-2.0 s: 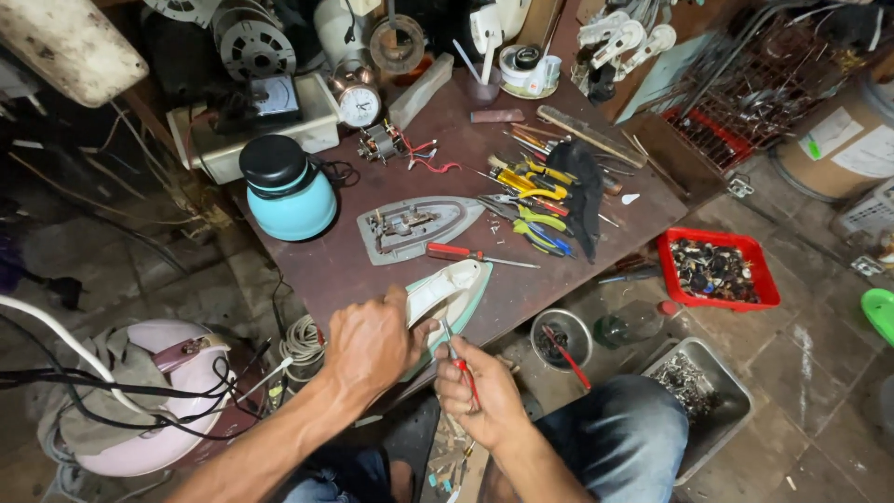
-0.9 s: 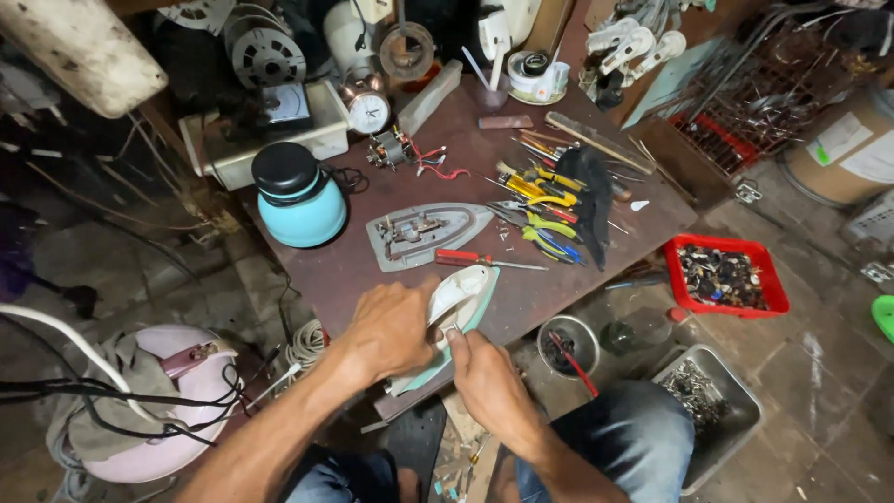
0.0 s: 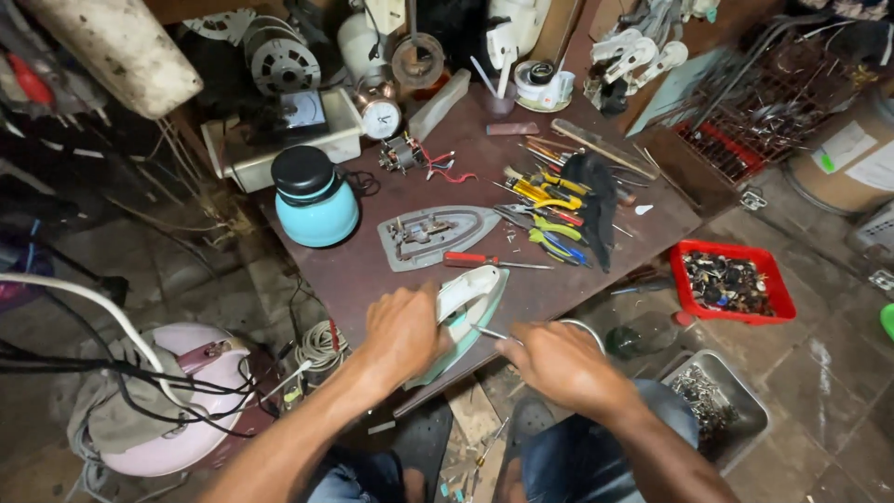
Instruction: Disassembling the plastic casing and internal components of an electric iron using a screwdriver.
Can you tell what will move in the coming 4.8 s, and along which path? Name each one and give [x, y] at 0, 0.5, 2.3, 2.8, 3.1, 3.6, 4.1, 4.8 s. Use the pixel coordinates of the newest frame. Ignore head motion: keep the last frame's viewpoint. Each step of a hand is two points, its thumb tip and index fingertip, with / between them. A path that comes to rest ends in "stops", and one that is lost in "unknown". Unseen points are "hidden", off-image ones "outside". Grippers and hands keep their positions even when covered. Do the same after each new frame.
white and mint iron casing: [454, 319] [448, 316] [450, 317] [460, 318] [451, 317] [442, 319] [431, 324] [439, 313]
short red-handled screwdriver: [506, 338] [481, 343] hidden hidden hidden [614, 310] [490, 298] [516, 279]
left hand: [442, 338]/[433, 308] [448, 343]/[443, 289] [427, 374]/[429, 329] [417, 375]/[423, 338] [420, 358]/[422, 325] [417, 382]/[412, 287] [419, 381]/[363, 285] [418, 376]/[375, 283]
right hand: [503, 343]/[521, 358] [458, 345]/[458, 318] unknown

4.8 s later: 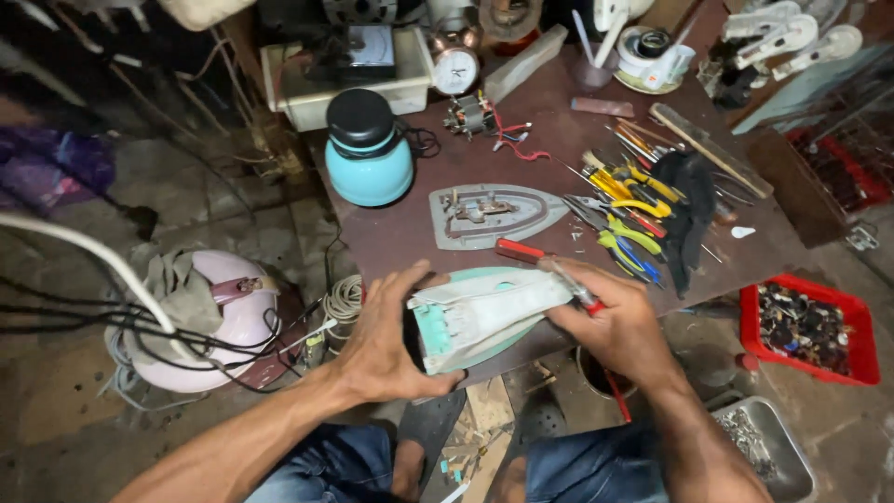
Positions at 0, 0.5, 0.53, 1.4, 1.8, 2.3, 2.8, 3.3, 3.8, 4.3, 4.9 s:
white and mint iron casing: [486, 314] [491, 328] [492, 326] [506, 317] [490, 320] [466, 338] [459, 335] [461, 334] [462, 330] [467, 333] [500, 311]
short red-handled screwdriver: [583, 293] [566, 298] [565, 300] hidden hidden [592, 260] stops
long red-handled screwdriver: [536, 256] [536, 256] [536, 256] [533, 253] [569, 210] [485, 274] [441, 293] [442, 291] [435, 294] [424, 291] [424, 287]
left hand: [448, 377]/[421, 266] [460, 410]/[461, 292] [460, 413]/[466, 298] [454, 382]/[469, 296] [437, 396]/[447, 300] [413, 345]/[422, 311] [412, 338]/[422, 312] [411, 335]/[422, 310] [414, 338]/[422, 312] [434, 401]/[436, 315] [442, 379]/[432, 317]
right hand: [549, 307]/[545, 273] [535, 296]/[533, 273] [534, 296]/[531, 273] [548, 260]/[546, 233] [574, 229]/[572, 207] [458, 300]/[464, 257] [411, 322]/[412, 291] [406, 315]/[411, 291] [403, 323]/[408, 295] [399, 316]/[392, 260] [410, 272]/[392, 303]

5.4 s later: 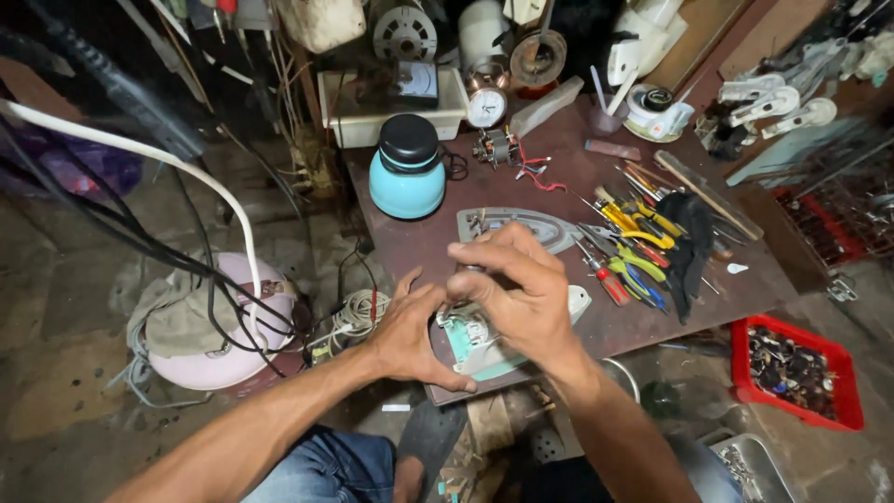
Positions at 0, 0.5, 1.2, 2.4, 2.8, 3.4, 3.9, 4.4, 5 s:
white and mint iron casing: [500, 335] [503, 338] [505, 338] [503, 342] [505, 341] [505, 342] [504, 343] [521, 325] [526, 324]
left hand: [470, 386]/[452, 314] [475, 392]/[469, 306] [464, 393]/[460, 307] [444, 335]/[443, 321] stops
right hand: [452, 283]/[454, 246] [460, 289]/[462, 254] [458, 288]/[451, 252] [453, 283]/[449, 258] [457, 281]/[453, 251] [466, 272]/[452, 249] [458, 298]/[454, 253] [436, 303]/[472, 230] [450, 315]/[446, 284]

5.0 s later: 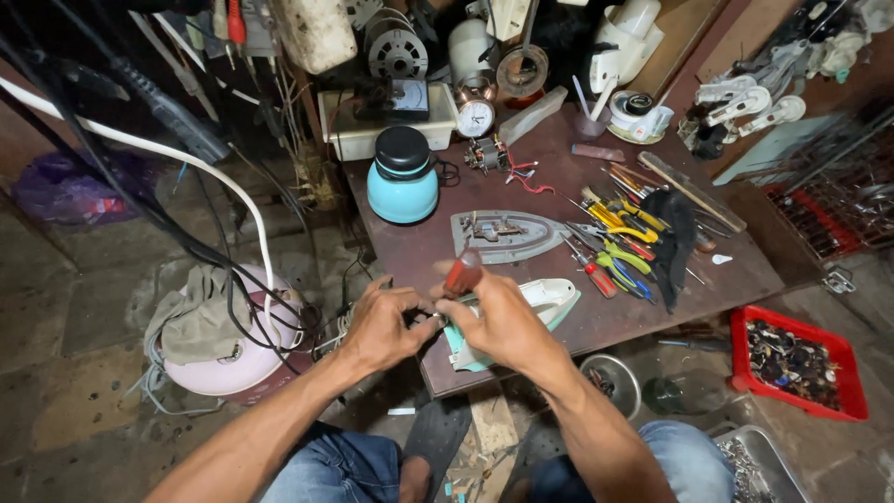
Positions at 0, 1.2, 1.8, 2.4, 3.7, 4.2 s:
long red-handled screwdriver: [457, 282] [710, 266] [744, 293] [489, 321] [443, 345] [474, 322]
left hand: [436, 325]/[433, 318] [557, 260]/[559, 252] [473, 398]/[465, 279] [474, 382]/[464, 300] [471, 378]/[465, 305] [468, 377]/[464, 306]
right hand: [442, 306]/[437, 277] [681, 266]/[732, 243] [733, 291]/[866, 271] [484, 339]/[509, 279] [461, 339]/[454, 333] [486, 300]/[456, 299]

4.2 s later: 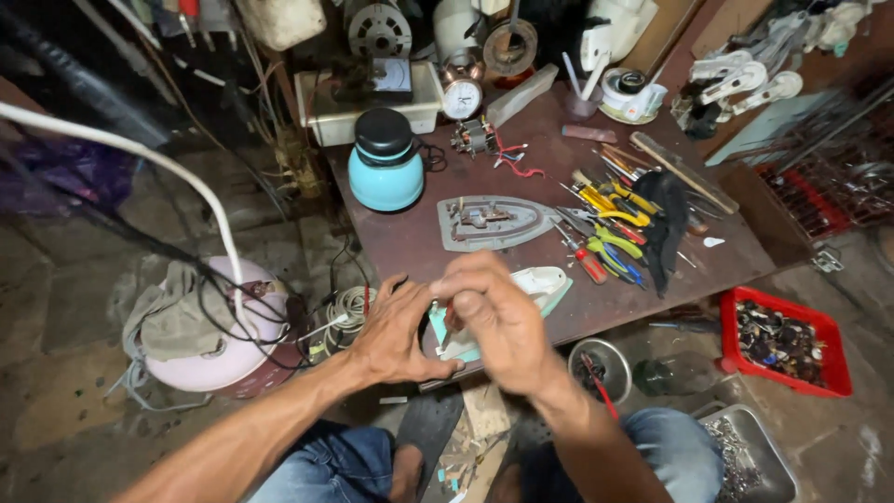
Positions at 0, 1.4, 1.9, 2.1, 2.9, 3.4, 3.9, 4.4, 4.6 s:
long red-handled screwdriver: [453, 317] [448, 348] hidden hidden hidden [452, 332] [457, 322] [448, 321] [447, 327]
left hand: [454, 369]/[448, 297] [456, 371]/[452, 294] [459, 371]/[451, 295] [463, 372]/[453, 297] [441, 367]/[442, 357] [442, 362]/[445, 354] [440, 354]/[426, 364] [445, 360]/[448, 347] [448, 361]/[453, 347]
right hand: [464, 294]/[434, 293] [460, 343]/[432, 326] [458, 345]/[441, 312] [450, 345]/[443, 319] [446, 344]/[438, 320] [453, 337]/[437, 305] [429, 349]/[444, 276] [443, 343]/[436, 321] [447, 346]/[441, 321]

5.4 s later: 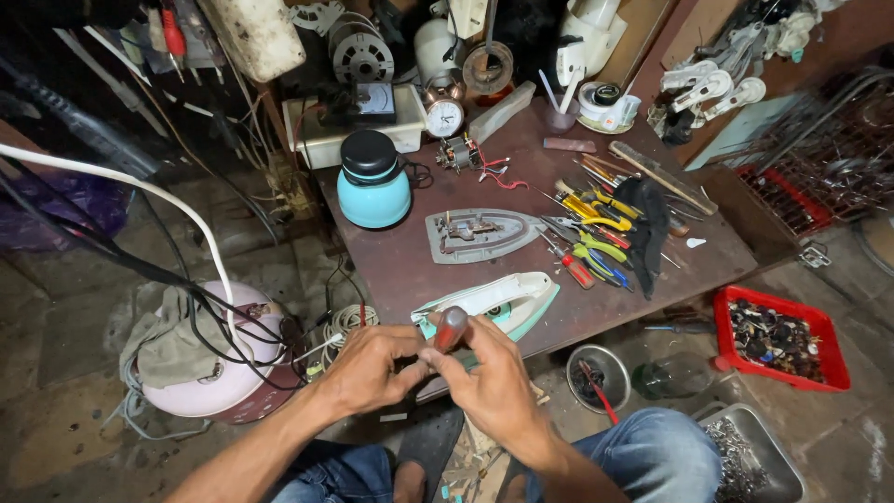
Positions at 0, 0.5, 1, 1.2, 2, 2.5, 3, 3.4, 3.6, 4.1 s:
long red-handled screwdriver: [447, 335] [469, 338] [463, 328] [456, 324] [443, 330] [431, 336] [428, 348] [462, 336] [554, 327] [725, 328]
left hand: [431, 363]/[428, 364] [438, 361]/[449, 344] [439, 379]/[441, 357] [439, 377]/[437, 359] [436, 368]/[449, 347] [433, 365]/[442, 357] [437, 369]/[438, 360] [447, 371]/[449, 357] [430, 357]/[439, 354] [532, 259]/[534, 257]
right hand: [427, 353]/[429, 332] [447, 354]/[447, 341] [448, 347]/[453, 301] [447, 345]/[445, 305] [431, 354]/[428, 330] [435, 358]/[431, 337] [443, 364]/[425, 331] [451, 352]/[428, 342] [518, 338]/[502, 329] [679, 331]/[713, 304]

